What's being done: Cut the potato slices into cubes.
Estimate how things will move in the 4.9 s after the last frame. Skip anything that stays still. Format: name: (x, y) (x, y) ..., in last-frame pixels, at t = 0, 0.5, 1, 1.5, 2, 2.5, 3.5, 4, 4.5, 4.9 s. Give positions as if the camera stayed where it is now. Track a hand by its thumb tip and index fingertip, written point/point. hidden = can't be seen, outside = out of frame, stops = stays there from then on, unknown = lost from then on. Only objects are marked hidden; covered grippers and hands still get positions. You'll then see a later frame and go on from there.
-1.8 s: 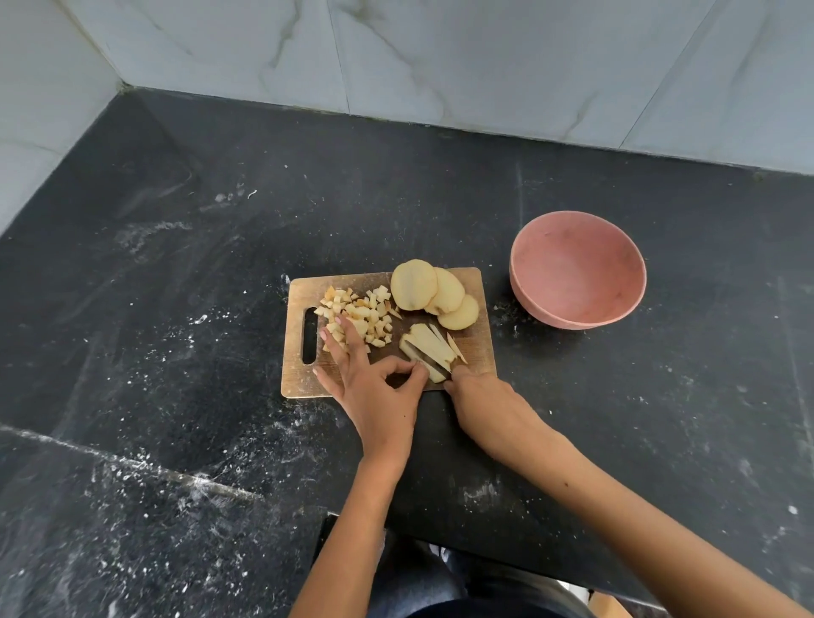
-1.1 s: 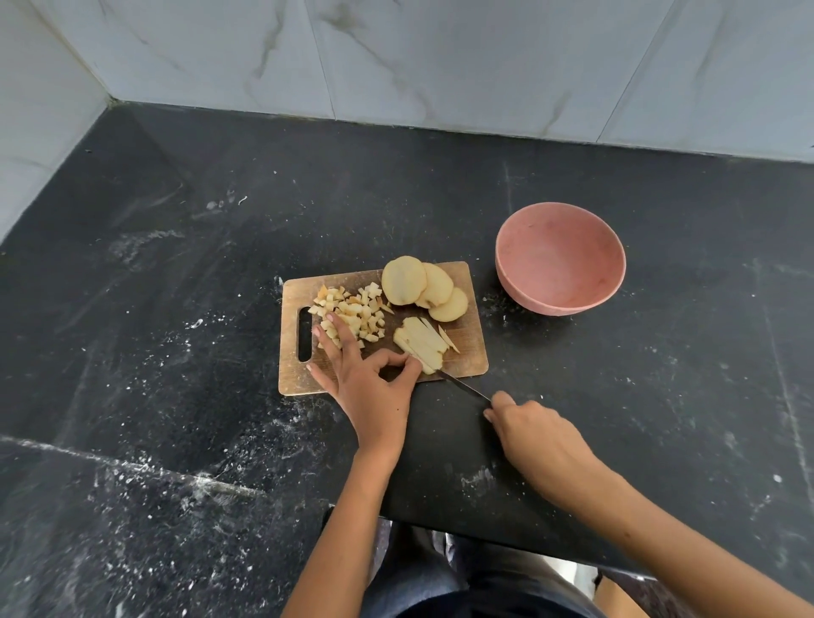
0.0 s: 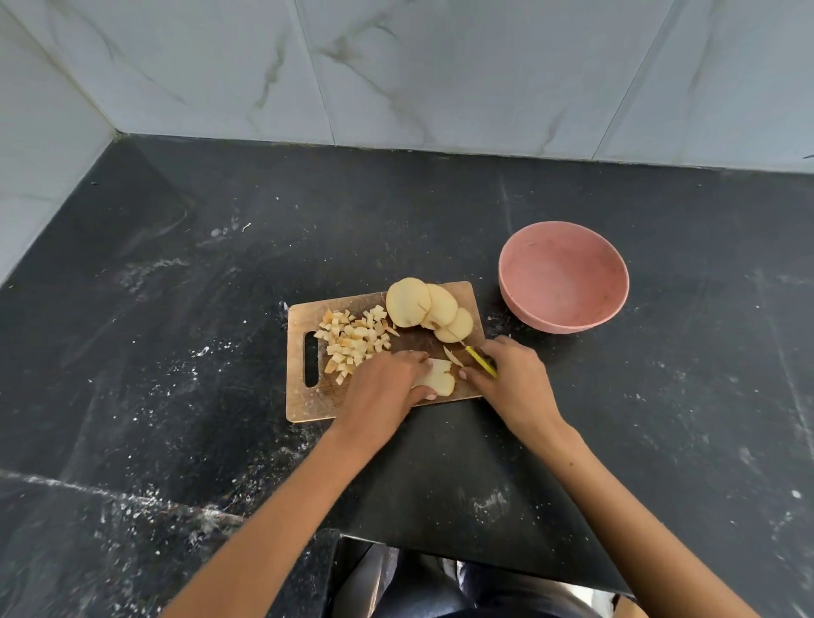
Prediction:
small knife with yellow handle: (473, 353) (448, 344) (470, 340) (459, 371) (468, 392) (472, 384) (472, 404) (462, 378) (442, 370) (474, 414)
right hand: (462, 366)/(469, 357) (446, 348)/(449, 345) (479, 369)/(485, 382) (468, 395)/(474, 403) (485, 427)/(486, 432) (484, 410)/(497, 431) (495, 446)/(501, 455) (470, 397)/(478, 417) (458, 397)/(460, 391) (488, 443)/(502, 460)

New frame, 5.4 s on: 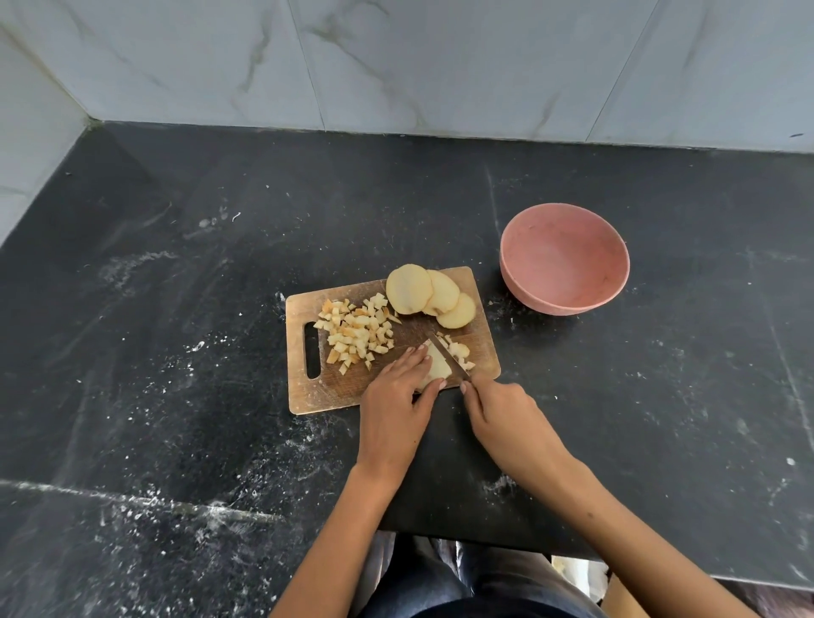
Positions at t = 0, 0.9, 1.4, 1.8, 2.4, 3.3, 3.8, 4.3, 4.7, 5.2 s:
small knife with yellow handle: (454, 364) (475, 402) (443, 368) (436, 365) (465, 388) (456, 397) (453, 381) (427, 368) (466, 401) (439, 376)
left hand: (441, 379)/(430, 352) (440, 380)/(432, 362) (430, 390)/(423, 373) (430, 389)/(425, 377) (429, 385)/(427, 376) (427, 388)/(426, 383) (425, 391)/(424, 380) (420, 385)/(423, 382) stops
right hand: (460, 380)/(472, 402) (488, 432)/(504, 448) (452, 387)/(464, 404) (457, 394)/(458, 387) (477, 411)/(491, 433) (483, 436)/(485, 435) (465, 405)/(476, 426) (452, 396)/(451, 393) (477, 426)/(495, 440) (448, 394)/(460, 408)

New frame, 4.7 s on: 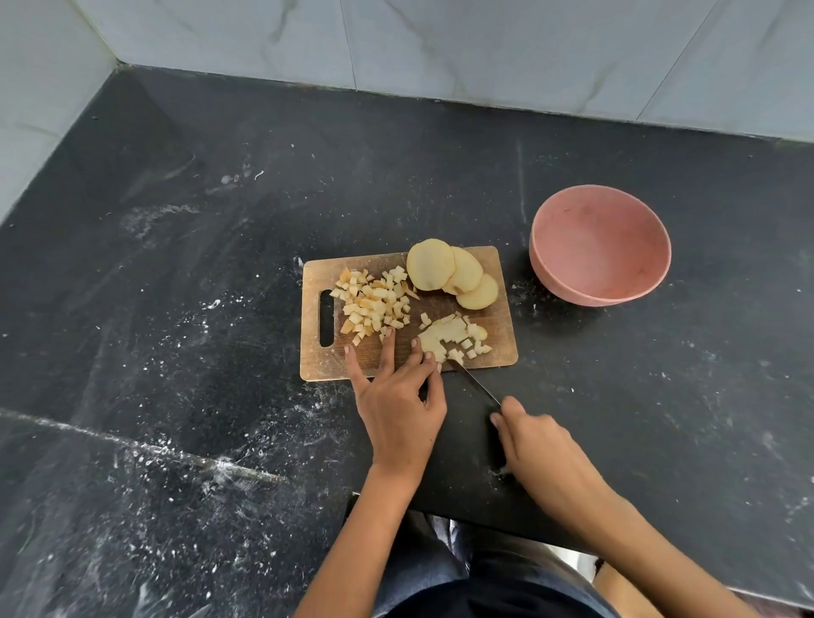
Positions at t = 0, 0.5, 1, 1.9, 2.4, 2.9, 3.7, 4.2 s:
small knife with yellow handle: (480, 385) (455, 357) (444, 356) (490, 334) (443, 289) (450, 295) (450, 277) (451, 267)
bunch of potato strips: (446, 336) (450, 339) (448, 339) (454, 336) (426, 327) (427, 318) (409, 322) (410, 321)
left hand: (432, 367)/(437, 364) (434, 365)/(432, 361) (432, 365)/(430, 369) (407, 345)/(405, 347) (428, 359)/(409, 315) (417, 340)/(412, 323) (379, 334)/(387, 308) (395, 317)/(399, 291)
right hand: (488, 411)/(506, 427) (463, 377)/(473, 392) (468, 388)/(470, 387) (486, 356)/(515, 370) (439, 333)/(448, 324) (430, 352)/(451, 337) (445, 310)/(443, 308) (442, 302)/(443, 306)

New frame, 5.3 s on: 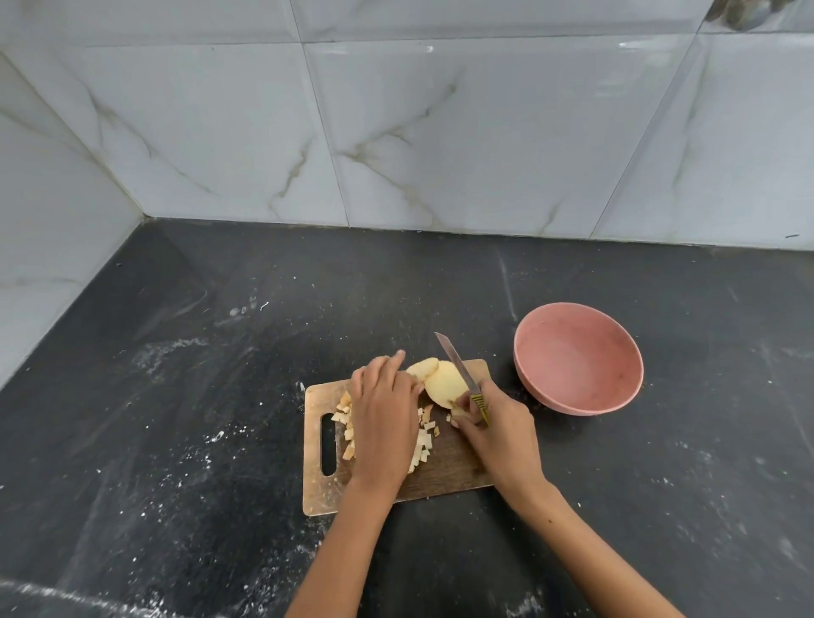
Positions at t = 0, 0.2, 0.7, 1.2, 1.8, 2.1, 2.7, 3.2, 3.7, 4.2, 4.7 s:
small knife with yellow handle: (466, 376) (466, 370) (530, 404) (533, 415) (513, 408) (514, 430) (503, 450) (519, 469) (511, 460) (495, 451) (528, 490)
large round potato slice: (418, 372) (408, 375) (486, 459) (492, 460) (471, 457) (472, 456) (475, 451) (475, 450) (473, 455) stops
left hand: (416, 388)/(414, 385) (400, 378)/(399, 384) (467, 434)/(465, 416) (479, 458)/(468, 414) (401, 432)/(403, 410) (427, 423)/(416, 414) (488, 477)/(467, 446) (487, 473)/(467, 441) (479, 483)/(462, 452) stops
right hand: (454, 418)/(465, 398) (453, 411)/(465, 388) (502, 464)/(533, 460) (512, 457)/(527, 457) (492, 447)/(514, 448) (519, 451)/(525, 476) (515, 479)/(524, 486) (535, 501)/(546, 506) (525, 486)/(538, 505) (514, 483)/(516, 480) (545, 513)/(559, 541)

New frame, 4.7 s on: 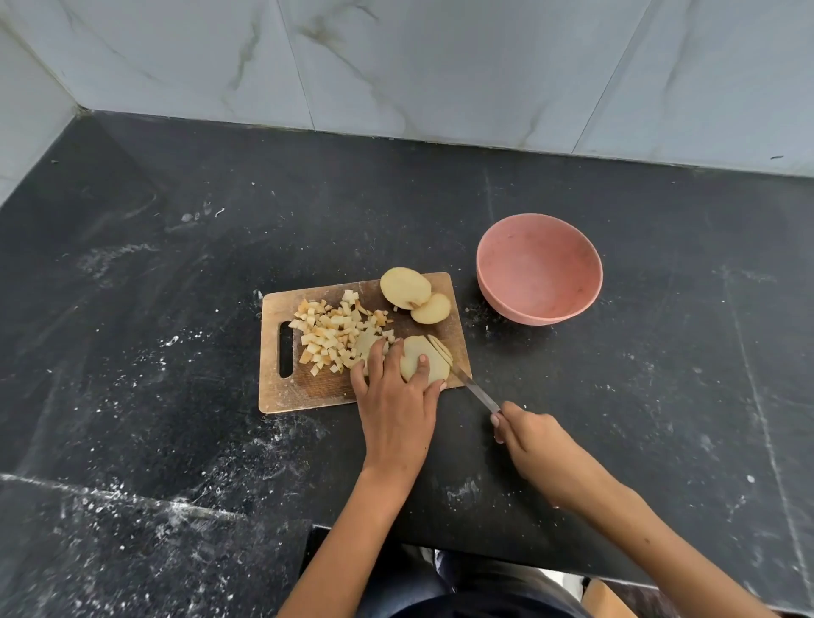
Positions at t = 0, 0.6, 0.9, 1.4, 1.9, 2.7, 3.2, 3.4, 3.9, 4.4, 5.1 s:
small knife with yellow handle: (478, 392) (442, 355) (465, 389) (466, 369) (450, 366) (457, 382) (438, 362) (451, 369) (469, 357) (471, 353) (450, 356)
left hand: (432, 382)/(418, 363) (430, 385)/(420, 365) (431, 383)/(421, 367) (424, 390)/(418, 372) (427, 389)/(423, 373) (427, 386)/(425, 372) (428, 386)/(425, 381) (429, 387)/(426, 381) (445, 378)/(431, 339) (429, 349)/(414, 308) (430, 393)/(405, 358)
right hand: (492, 412)/(502, 436) (457, 378)/(460, 378) (493, 425)/(489, 423) (476, 390)/(485, 417) (461, 385)/(471, 403) (474, 415)/(487, 433) (450, 382)/(457, 394) (468, 392)/(478, 411) (471, 368)/(477, 393) (473, 369)/(477, 392) (456, 372)/(465, 392)

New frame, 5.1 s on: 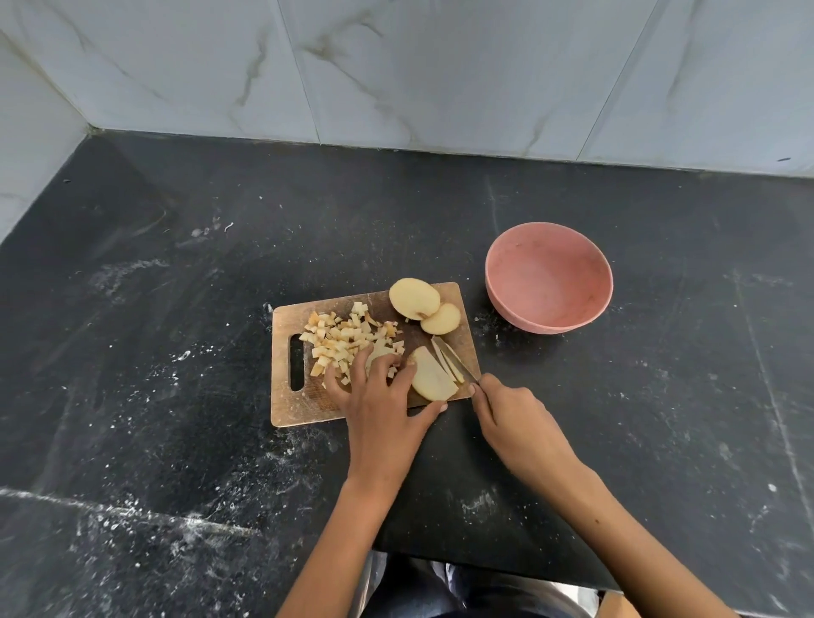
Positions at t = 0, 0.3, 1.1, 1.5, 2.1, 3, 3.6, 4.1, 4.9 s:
small knife with yellow handle: (462, 367) (446, 367) (472, 402) (449, 368) (485, 411) (468, 411) (444, 375) (448, 386) (440, 379)
left hand: (442, 404)/(416, 369) (432, 402)/(418, 376) (433, 400)/(420, 380) (431, 394)/(421, 380) (433, 393)/(425, 384) (432, 393)/(428, 386) (427, 397)/(426, 392) stops
right hand: (468, 383)/(478, 402) (455, 384)/(465, 391) (486, 425)/(492, 455) (457, 386)/(465, 400) (499, 437)/(516, 455) (504, 453)/(490, 440) (453, 394)/(464, 414) (470, 418)/(472, 417) (452, 395)/(464, 402)

